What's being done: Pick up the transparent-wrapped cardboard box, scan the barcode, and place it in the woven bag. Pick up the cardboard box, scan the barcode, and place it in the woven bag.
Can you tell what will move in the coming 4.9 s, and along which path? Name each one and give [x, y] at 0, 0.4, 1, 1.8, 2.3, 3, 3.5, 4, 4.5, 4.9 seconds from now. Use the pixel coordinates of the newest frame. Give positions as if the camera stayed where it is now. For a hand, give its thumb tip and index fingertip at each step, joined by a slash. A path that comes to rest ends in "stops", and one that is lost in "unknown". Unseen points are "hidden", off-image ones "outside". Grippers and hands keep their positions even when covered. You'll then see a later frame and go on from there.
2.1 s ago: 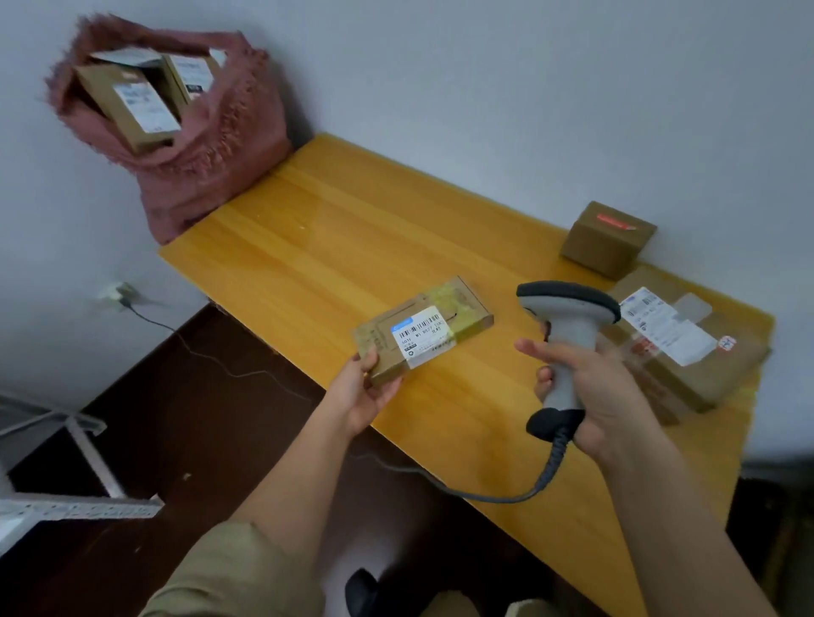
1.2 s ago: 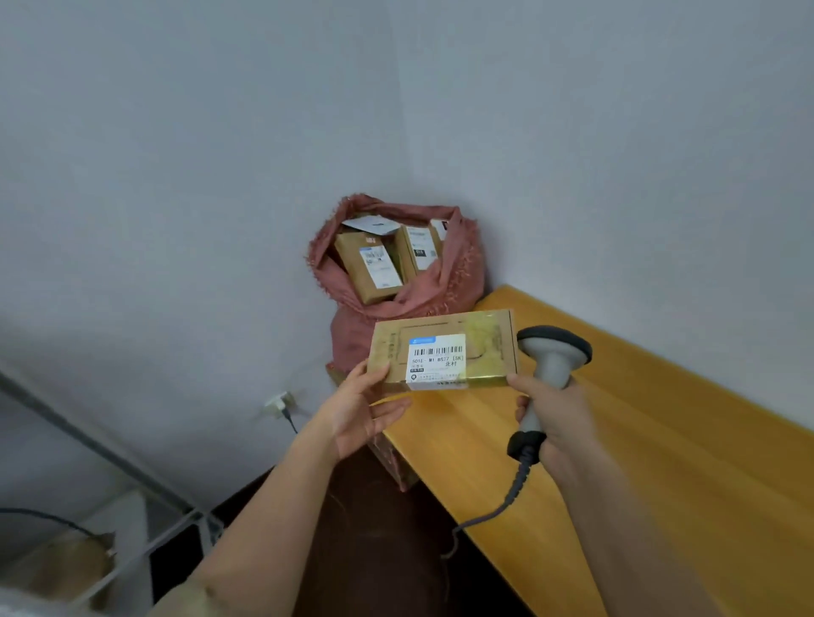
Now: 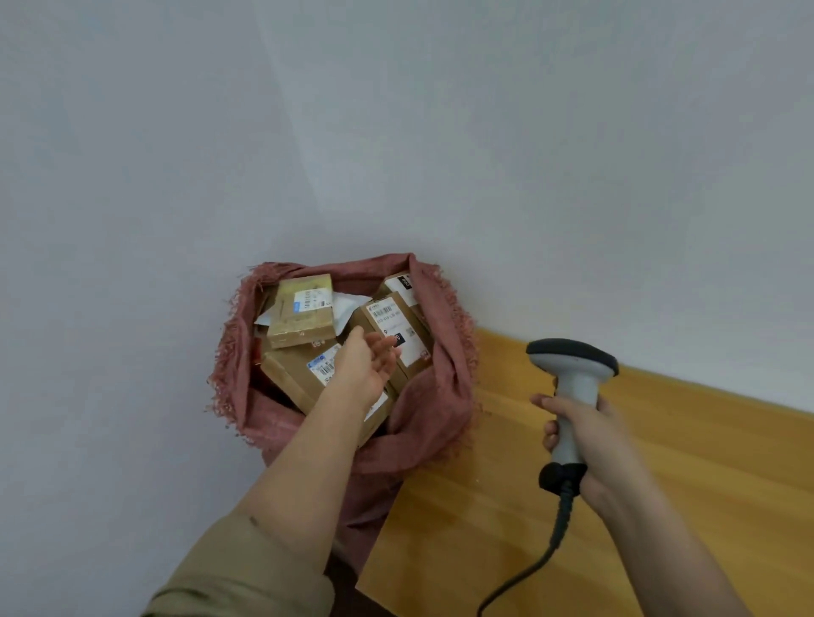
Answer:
gray corded barcode scanner: [572, 403] [807, 478] outside outside outside outside outside outside outside outside
left hand: [362, 328]/[383, 338] [550, 361]/[565, 366] outside outside outside outside outside outside outside outside
right hand: [540, 396]/[549, 382] [757, 461]/[770, 448] outside outside outside outside outside outside outside outside

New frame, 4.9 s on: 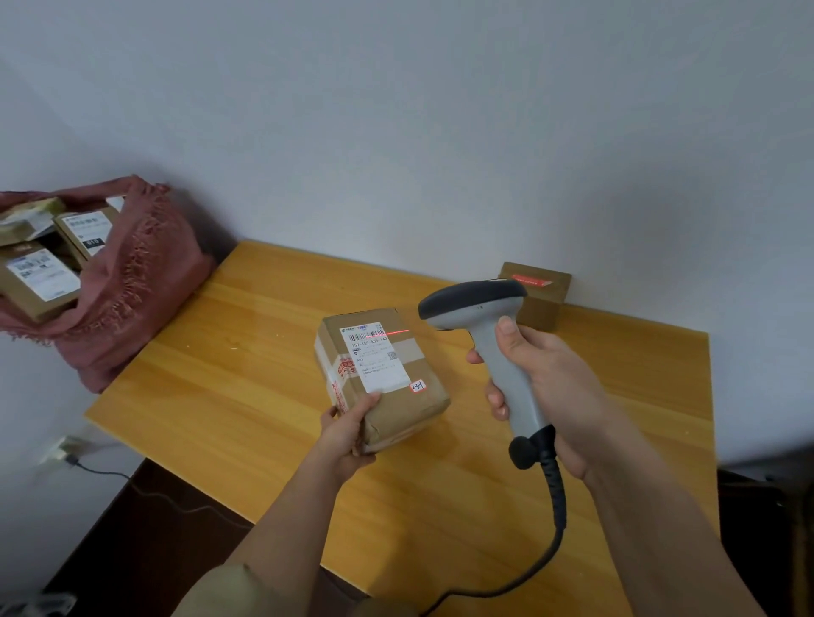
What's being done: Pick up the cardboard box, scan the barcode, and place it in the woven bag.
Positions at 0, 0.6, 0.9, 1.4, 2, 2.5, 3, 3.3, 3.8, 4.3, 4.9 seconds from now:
large taped cardboard box: [380, 378] [384, 386] [360, 385] [119, 430] outside [7, 226] [48, 229] [72, 224] [79, 227] [80, 231] [102, 221]
gray corded barcode scanner: [497, 356] [516, 372] [449, 413] [162, 474] [34, 371] [19, 252] [10, 253] [31, 253] [61, 252] [110, 262] [45, 163]
red woven bag: [99, 277] [99, 277] [99, 277] [99, 277] [99, 277] [99, 277] [95, 307] [45, 298] [81, 295] [94, 294] [67, 274]
left hand: [380, 397]/[347, 408] [377, 405]/[368, 413] [322, 422]/[347, 421] [84, 467]/[139, 452] outside outside outside/[9, 309] outside outside outside outside
right hand: [492, 314]/[466, 333] [484, 352]/[485, 356] [413, 383]/[422, 397] [90, 485]/[169, 464] outside/[40, 362] outside/[19, 248] outside/[16, 247] outside/[46, 248] [25, 240]/[74, 243] [85, 256]/[119, 258] [32, 172]/[44, 160]

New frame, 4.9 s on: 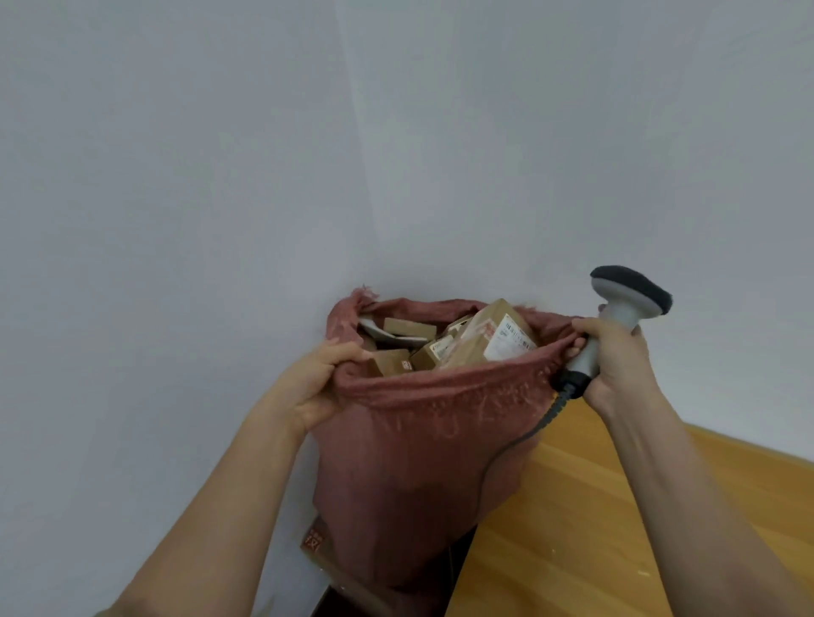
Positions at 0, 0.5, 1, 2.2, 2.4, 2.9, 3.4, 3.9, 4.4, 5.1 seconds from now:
gray corded barcode scanner: [614, 321] [602, 363] [610, 359] [581, 277] [630, 256] [634, 335] [643, 359] [710, 459] outside hidden
red woven bag: [430, 430] [428, 437] [437, 443] [436, 417] [447, 406] [445, 433] [436, 418] [420, 409] [420, 400] [420, 400]
left hand: [373, 363]/[373, 348] [394, 412]/[374, 432] [371, 357]/[328, 341] [294, 274]/[296, 260] [266, 256]/[271, 244] [344, 296]/[300, 301] [338, 411]/[303, 373] [363, 454]/[361, 438] outside outside
right hand: [571, 326]/[595, 313] [563, 354]/[575, 355] [573, 344]/[588, 343] [545, 276]/[562, 260] [582, 258]/[607, 244] [593, 330]/[610, 323] [606, 362]/[620, 357] [670, 423]/[647, 419] outside unknown

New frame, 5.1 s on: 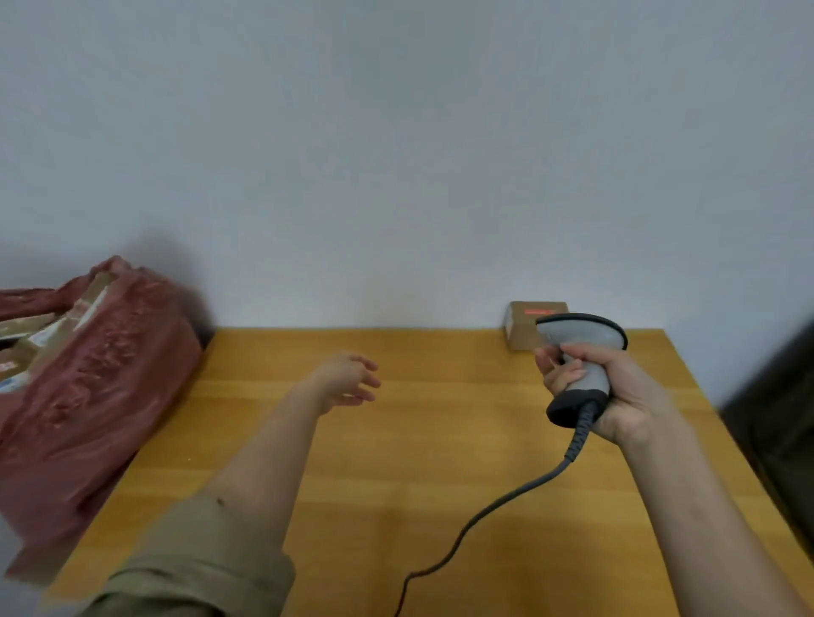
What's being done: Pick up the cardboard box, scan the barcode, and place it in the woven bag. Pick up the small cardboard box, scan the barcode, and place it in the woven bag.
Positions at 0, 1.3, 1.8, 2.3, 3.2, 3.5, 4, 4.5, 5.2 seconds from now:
small cardboard box with red sticker: [535, 324] [572, 302] [566, 342] [505, 371] [475, 375] [473, 378] [488, 397] [479, 416] [438, 472]
gray corded barcode scanner: [581, 365] [631, 351] [630, 367] [586, 393] [513, 408] [517, 393] [536, 424] [514, 428] [500, 462]
left hand: [369, 379]/[377, 372] [519, 349]/[518, 334] [546, 392]/[547, 357] [503, 431]/[446, 408] [464, 426]/[436, 401] [471, 428]/[471, 412] [472, 431]/[449, 408] [486, 458]/[457, 451] [442, 505]/[406, 510]
right hand: [558, 346]/[549, 345] [608, 343]/[610, 343] [605, 359]/[607, 359] [559, 389]/[558, 391] [488, 404]/[490, 401] [493, 389]/[499, 389] [511, 419]/[515, 422] [493, 431]/[492, 432] [472, 449]/[485, 454]

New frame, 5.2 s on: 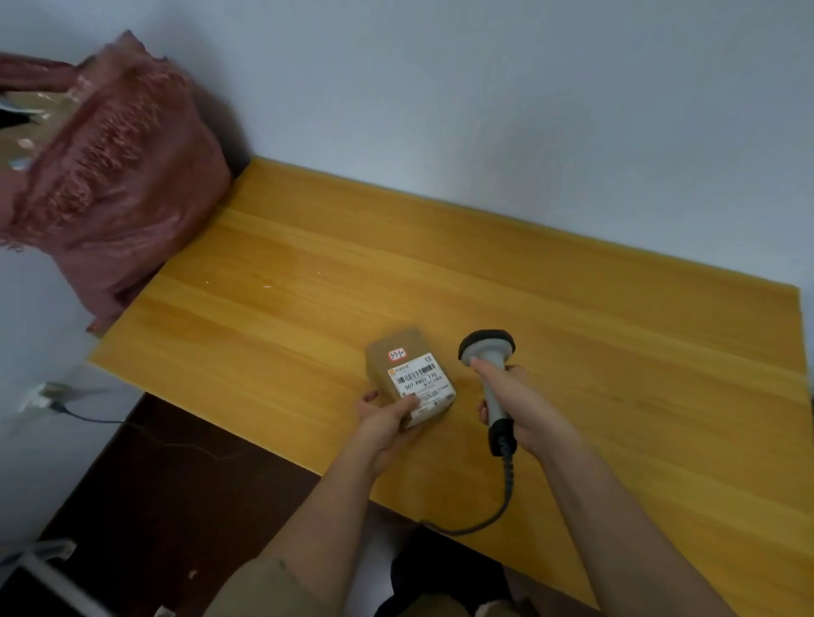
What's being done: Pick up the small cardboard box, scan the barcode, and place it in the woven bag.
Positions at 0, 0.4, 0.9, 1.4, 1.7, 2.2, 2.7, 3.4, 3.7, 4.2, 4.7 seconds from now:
small cardboard box with red sticker: [408, 377] [390, 377] [387, 371] [394, 376] [397, 370] [343, 310] [70, 286] outside outside outside outside
gray corded barcode scanner: [493, 383] [477, 398] [531, 401] [612, 392] [629, 371] [451, 356] [51, 366] outside outside outside [88, 121]
red woven bag: [108, 176] [108, 176] [108, 176] [108, 176] [108, 176] [108, 176] [108, 176] [108, 176] [108, 176] [107, 185] [136, 195]
left hand: [419, 402]/[383, 394] [391, 413]/[361, 405] [396, 415]/[369, 410] [410, 415]/[378, 413] [411, 404]/[387, 407] [288, 358]/[322, 359] outside outside outside outside [9, 77]/[13, 86]
right hand: [466, 360]/[480, 369] [455, 373]/[462, 378] [508, 375]/[502, 379] [592, 359]/[571, 361] [584, 356]/[565, 351] [399, 355]/[412, 344] outside outside outside outside [82, 118]/[81, 123]

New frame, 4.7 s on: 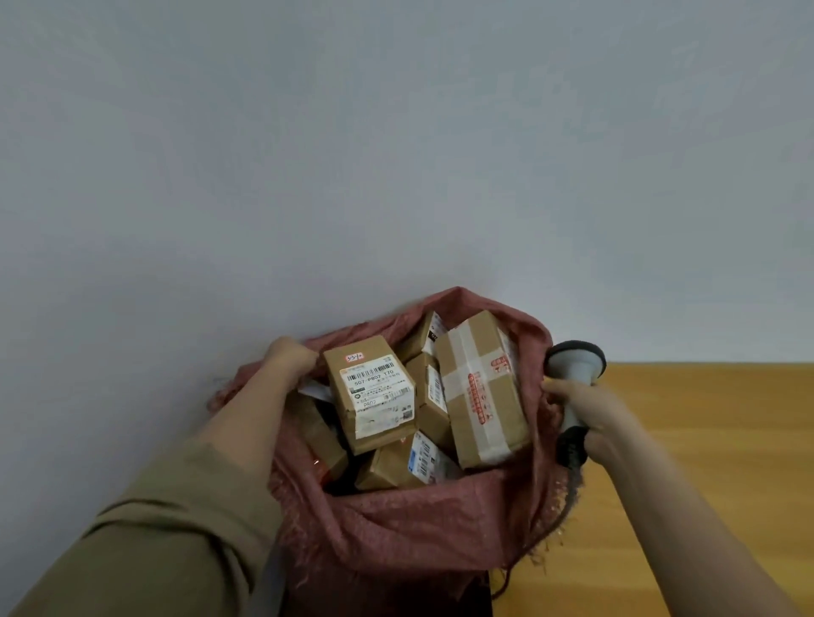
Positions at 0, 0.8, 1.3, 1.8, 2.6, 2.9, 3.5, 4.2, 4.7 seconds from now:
small cardboard box with red sticker: [370, 393] [372, 376] [355, 388] [350, 369] [343, 372] stops
gray corded barcode scanner: [574, 394] [559, 376] [593, 326] [587, 337] [718, 482] outside outside [743, 516] [763, 530]
left hand: [309, 355]/[299, 363] [392, 384]/[390, 329] [358, 392]/[350, 357] [369, 382]/[350, 340] [509, 499]/[521, 494] outside [727, 497]/[727, 495] [707, 492]/[710, 496] [739, 441]/[748, 443]
right hand: [540, 391]/[544, 397] [515, 379]/[538, 377] [555, 330]/[573, 322] [553, 334]/[564, 334] [680, 483]/[667, 471] outside/[760, 608] outside [736, 525]/[745, 504] [778, 516]/[765, 494]

